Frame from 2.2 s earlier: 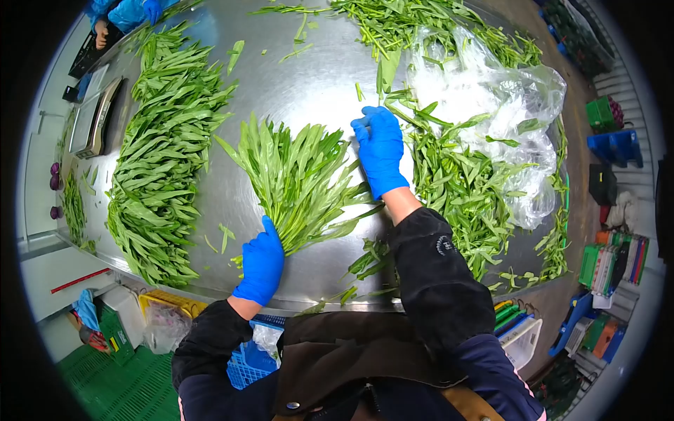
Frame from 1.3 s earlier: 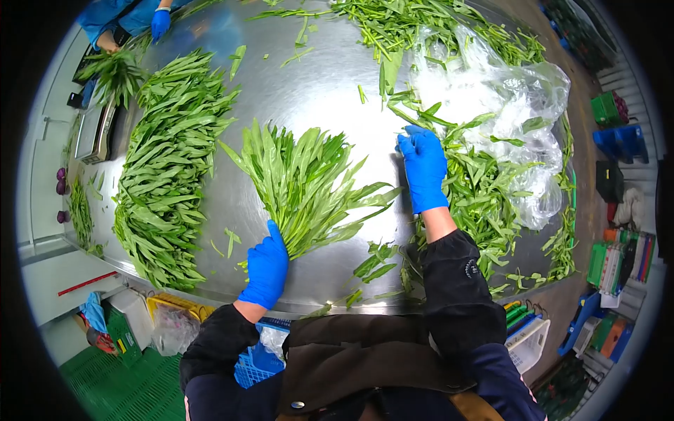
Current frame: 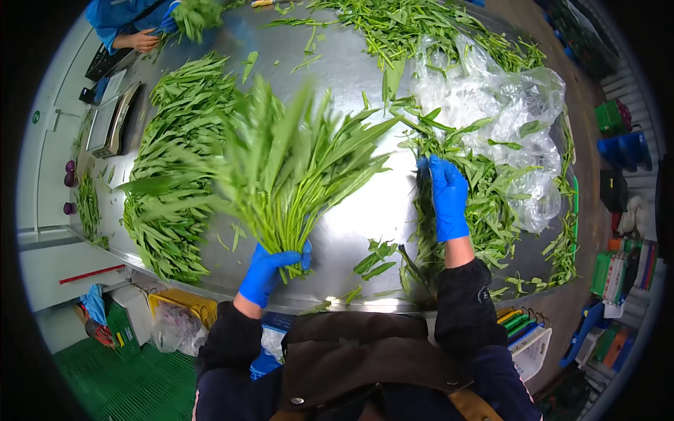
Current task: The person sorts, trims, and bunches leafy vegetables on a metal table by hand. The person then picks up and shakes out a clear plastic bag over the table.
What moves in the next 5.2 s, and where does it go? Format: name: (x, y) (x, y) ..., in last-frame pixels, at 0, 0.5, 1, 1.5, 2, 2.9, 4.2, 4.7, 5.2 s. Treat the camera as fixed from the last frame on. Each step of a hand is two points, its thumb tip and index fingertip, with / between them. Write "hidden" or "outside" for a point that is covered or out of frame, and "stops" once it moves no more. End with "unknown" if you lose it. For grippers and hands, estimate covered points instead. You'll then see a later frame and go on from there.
bunch of leafy green vegetables: (284, 174) (301, 198) (307, 199) (312, 197) (315, 199) (303, 218) (327, 204) (324, 194) (253, 199)
left hand: (297, 256)/(303, 235) (300, 264)/(307, 244) (313, 267)/(315, 253) (322, 269)/(320, 255) (319, 273)/(320, 259) (310, 281)/(311, 264) (298, 291)/(309, 274) (255, 256)/(240, 207) (197, 203)/(190, 181)
right hand: (434, 158)/(429, 155) (354, 237)/(358, 239) (310, 254)/(325, 255) (281, 251)/(293, 247) (295, 251)/(296, 243) (292, 151)/(293, 139) (312, 275)/(254, 248) (266, 227)/(246, 211) (231, 217)/(213, 176)

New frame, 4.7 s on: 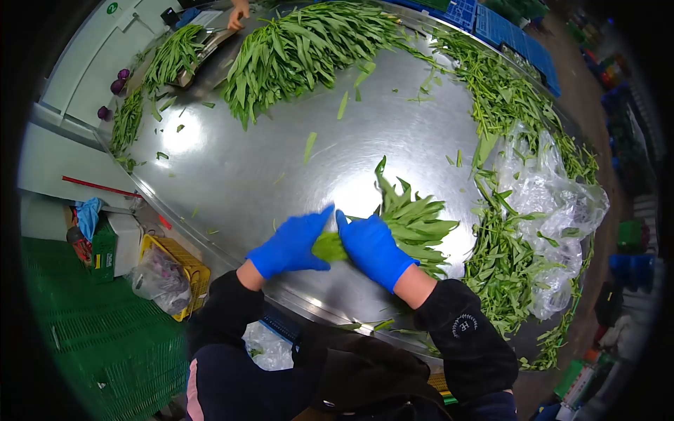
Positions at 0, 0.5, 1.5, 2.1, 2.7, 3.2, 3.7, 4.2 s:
bunch of leafy green vegetables: (395, 226) (329, 203) (231, 129) stops
clear plastic bag: (550, 210) (550, 210) (550, 210) (550, 210) (579, 216) (642, 269) (627, 261) (625, 253)
left hand: (325, 262)/(332, 209) (284, 185)/(290, 160) (347, 227)/(337, 195) (382, 265)/(387, 237) (463, 270)/(479, 245) (609, 258)/(633, 209) unknown
right hand: (350, 239)/(336, 216) (334, 219)/(340, 173) (371, 238)/(372, 231) (553, 250)/(562, 240) (638, 201)/(638, 198) unknown

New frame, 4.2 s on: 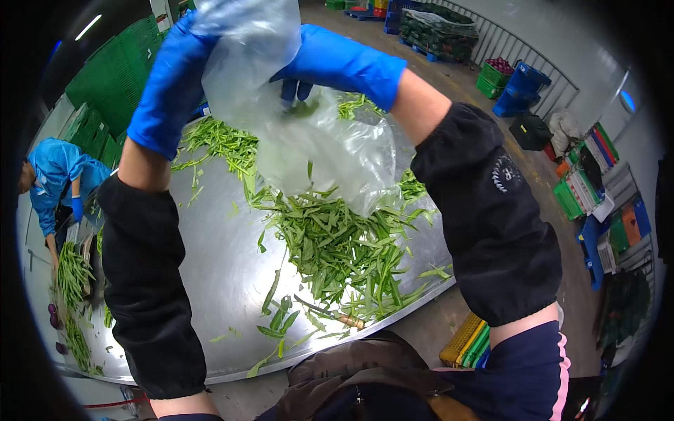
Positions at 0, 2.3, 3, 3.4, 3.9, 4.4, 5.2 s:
clear plastic bag: (300, 121) (327, 83) (281, 154) (322, 126) (383, 87) (299, 234) outside
left hand: (209, 26)/(227, 15) (212, 121)/(212, 127) (204, 86)/(217, 71) (256, 141)/(254, 136) (250, 164)/(261, 162) (259, 263)/(264, 247) outside
right hand: (257, 82)/(257, 69) (450, 19)/(457, 13) (268, 70)/(255, 67) (361, 45)/(357, 39) (397, 41)/(396, 29) (321, 256)/(316, 235) outside

